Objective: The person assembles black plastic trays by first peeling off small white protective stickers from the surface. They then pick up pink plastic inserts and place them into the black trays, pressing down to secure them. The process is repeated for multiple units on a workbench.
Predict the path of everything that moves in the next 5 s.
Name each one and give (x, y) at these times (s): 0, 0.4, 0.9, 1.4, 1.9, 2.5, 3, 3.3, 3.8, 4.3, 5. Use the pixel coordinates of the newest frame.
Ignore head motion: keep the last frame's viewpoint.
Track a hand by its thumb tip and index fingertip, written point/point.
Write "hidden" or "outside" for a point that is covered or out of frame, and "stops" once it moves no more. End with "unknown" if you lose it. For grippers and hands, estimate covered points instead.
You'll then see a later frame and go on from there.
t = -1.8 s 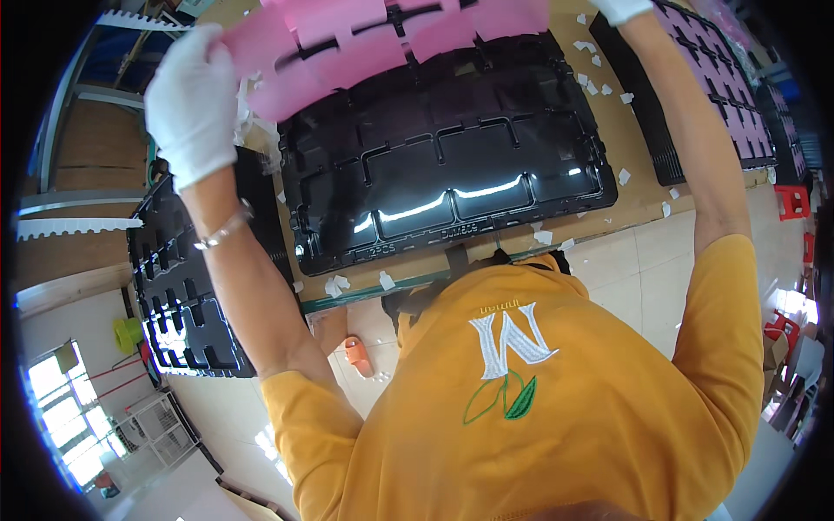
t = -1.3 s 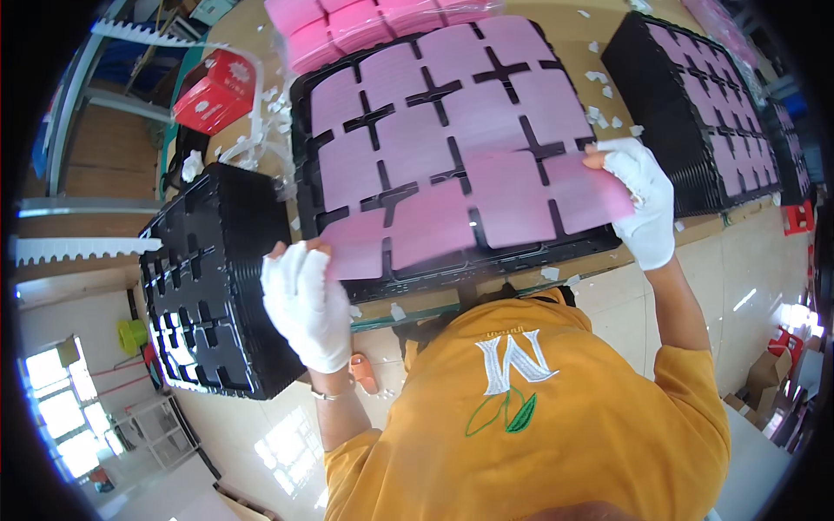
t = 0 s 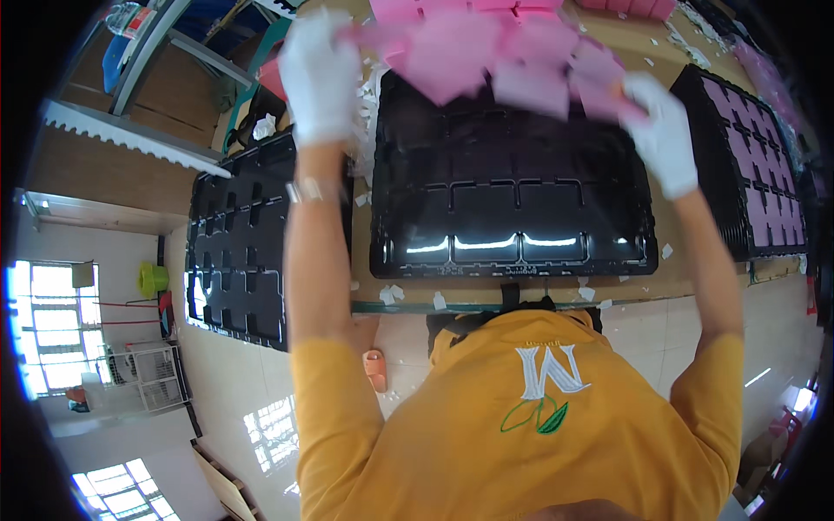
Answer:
pink foam insert sheet: (489, 52) outside (493, 119) (513, 149) (512, 159) stops
black plastic tray: (515, 176) (515, 176) (515, 176) (515, 176) (515, 176) (515, 176) (515, 176) (515, 176) (515, 176) (515, 176) (512, 153)
left hand: (348, 35)/(354, 18) outside (349, 187)/(357, 167) (379, 225)/(391, 210) (374, 251)/(392, 232) (350, 274)/(372, 256) (404, 253)/(428, 227) (392, 267)/(406, 249) (358, 119)/(379, 95) (391, 112)/(404, 96) (362, 148)/(365, 141)
right hand: (624, 101)/(623, 85) outside (623, 180)/(621, 164) (636, 208)/(629, 192) (638, 219)/(627, 200) (675, 229)/(670, 221) (608, 236)/(595, 219) (643, 243)/(634, 220) (596, 114)/(598, 80) (588, 112)/(602, 91) (646, 160)/(645, 149)

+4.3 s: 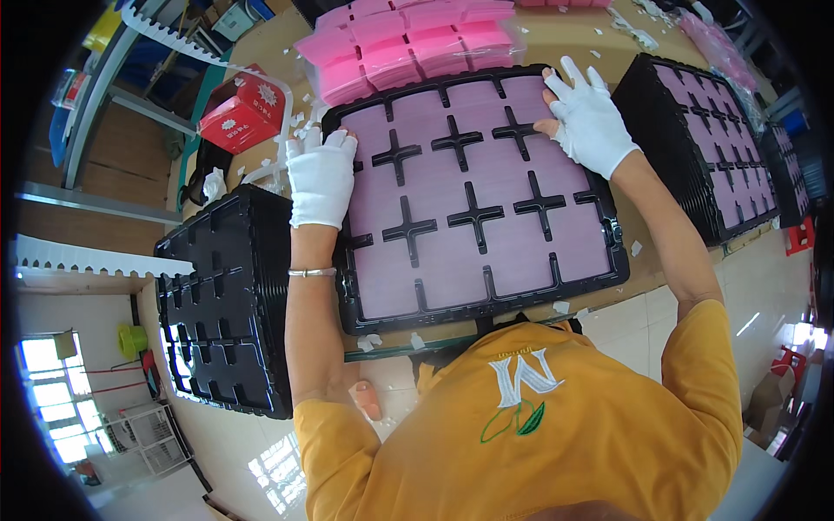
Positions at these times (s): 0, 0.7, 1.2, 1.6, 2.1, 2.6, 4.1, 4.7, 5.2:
pink foam insert sheet: (467, 182) (467, 182) (478, 171) (708, 142) (717, 142) (724, 138) stops
black plastic tray: (468, 185) (467, 185) (482, 176) (720, 149) (718, 144) stops
long white sticker strip: (222, 61) (222, 61) (222, 61) (222, 61) (222, 61) (222, 61) (257, 79) (252, 100) (232, 115)
left hand: (339, 153)/(350, 134) (315, 197)/(317, 188) (314, 210)/(315, 203) (600, 120)/(583, 116) (683, 146)/(672, 141) outside (306, 108)/(298, 82) (308, 116)/(308, 105) (287, 127)/(273, 113)
right hand: (541, 122)/(553, 96) (606, 162)/(603, 149) (630, 169)/(624, 171) (764, 137)/(763, 158) (759, 144)/(760, 157) (762, 125)/(765, 117) (378, 43)/(378, 47) (288, 100)/(296, 97) (318, 106)/(331, 109)

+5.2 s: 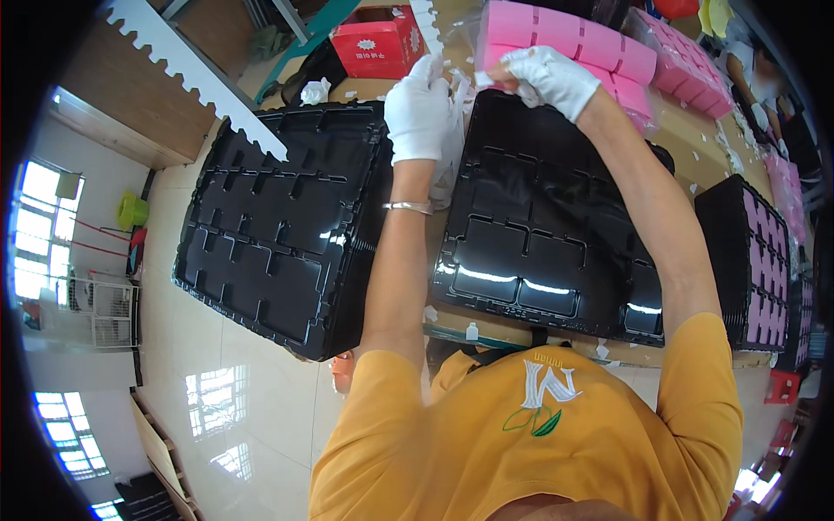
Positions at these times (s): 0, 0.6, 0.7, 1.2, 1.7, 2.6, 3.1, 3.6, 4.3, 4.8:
long white sticker strip: (429, 33) (435, 43) (437, 40) (444, 31) (442, 30) (437, 28) (415, 16) (434, 1) (444, 17) (417, 9)
small white sticker tab: (483, 78) (506, 130) stops
small white sticker tab: hidden hidden hidden (450, 47) (487, 251) (477, 256) stops
small white sticker tab: hidden hidden hidden hidden hidden (442, 39) (607, 126) (655, 182) hidden hidden
left hand: (445, 78)/(438, 58) (448, 67)/(456, 66) (451, 69)/(460, 70) (456, 72)/(461, 66) (437, 55)/(447, 47) (446, 72)/(449, 66) (426, 71)/(429, 60) (436, 50)/(440, 52) (461, 65)/(466, 64) (445, 66)/(429, 50)
right hand: (494, 78)/(501, 87) (515, 124)/(517, 117) (509, 120)/(510, 110) (449, 44)/(458, 50) (491, 247)/(499, 236) (442, 40)/(449, 42) (605, 117)/(615, 118) (657, 181)/(659, 175) (449, 25)/(456, 22) (460, 26)/(462, 30)

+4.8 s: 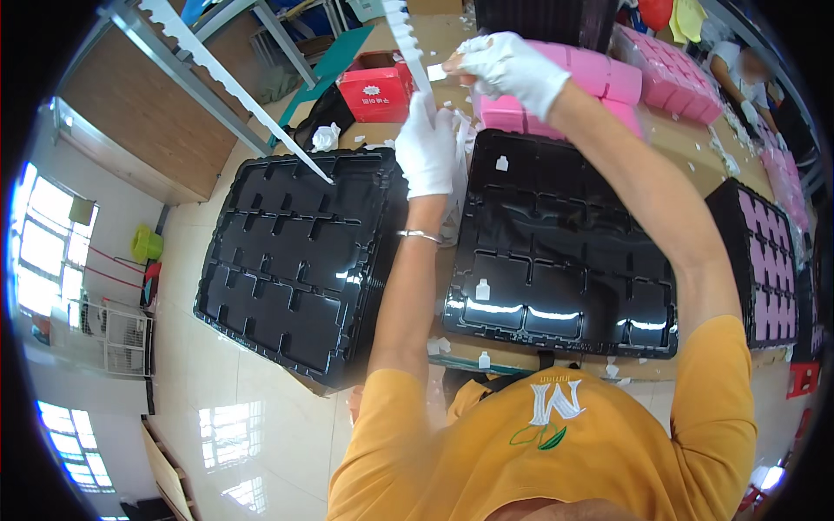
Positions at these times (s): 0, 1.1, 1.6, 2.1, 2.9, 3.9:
long white sticker strip: (413, 59) (452, 92) hidden hidden hidden hidden
small white sticker tab: (437, 73) hidden hidden (655, 311) stops
left hand: (443, 112)/(427, 97) (458, 293)/(432, 248) (471, 264)/(440, 223) (465, 291)/(465, 275) (459, 284)/(467, 275) (451, 282)/(461, 273)
right hand: (453, 75)/(455, 78) (662, 328)/(657, 314) (664, 320)/(654, 300) (680, 323)/(665, 290) (683, 304)/(672, 275) (683, 298)/(679, 273)

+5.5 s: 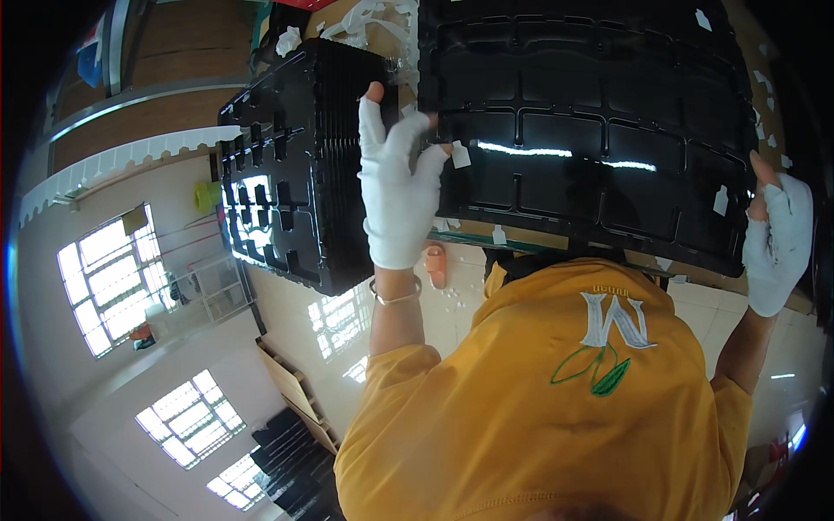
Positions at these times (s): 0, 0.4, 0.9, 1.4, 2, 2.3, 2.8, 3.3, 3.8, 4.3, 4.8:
left hand: (437, 152)/(430, 119) (451, 158)/(447, 141) (445, 154)/(448, 141) (452, 161)/(446, 150) (444, 152)/(447, 144) (441, 151)/(448, 139) (376, 133)/(386, 111) (457, 1)/outside outside (449, 0)/outside outside
right hand: (762, 193)/(762, 161) (763, 194)/(761, 161) (762, 194)/(764, 162) (761, 189)/(760, 159) (760, 193)/(760, 162) (762, 196)/(762, 169) (769, 206)/(773, 180) (769, 211)/(772, 167) (765, 204)/(767, 160) stops

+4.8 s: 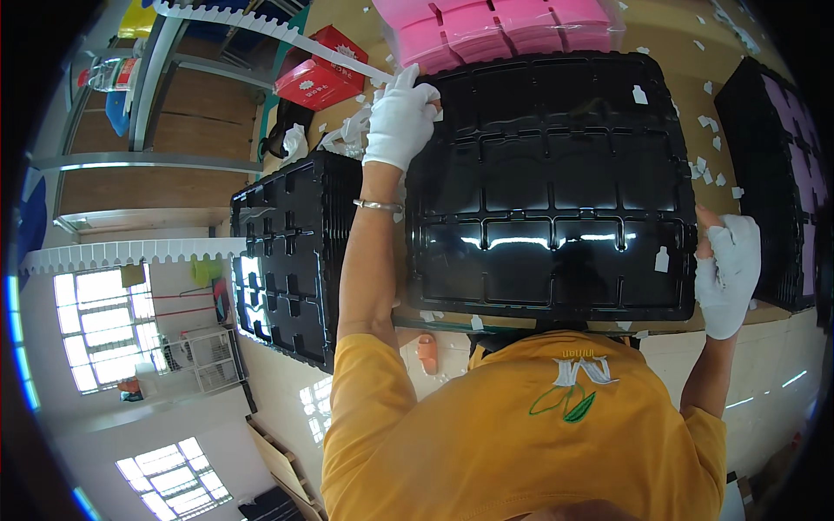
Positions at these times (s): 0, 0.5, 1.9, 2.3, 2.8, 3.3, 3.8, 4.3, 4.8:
small white sticker tab: (639, 95) (639, 95) (630, 96) (631, 96) (631, 98) (660, 119) (719, 129) hidden hidden
left hand: (430, 107)/(433, 95) (415, 119)/(416, 109) (617, 84)/(612, 77) (618, 90)/(611, 74) (620, 85)/(611, 78) (632, 101)/(637, 98) (699, 112)/(710, 104) (642, 250)/(643, 239) (642, 255)/(644, 249)
right hand: (712, 244)/(704, 208) (713, 258)/(708, 221) (701, 142)/(700, 130) (702, 143)/(701, 132) (700, 143)/(698, 130) (698, 143)/(695, 131) (697, 140)/(693, 128) (697, 150)/(696, 134) (701, 148)/(698, 134)

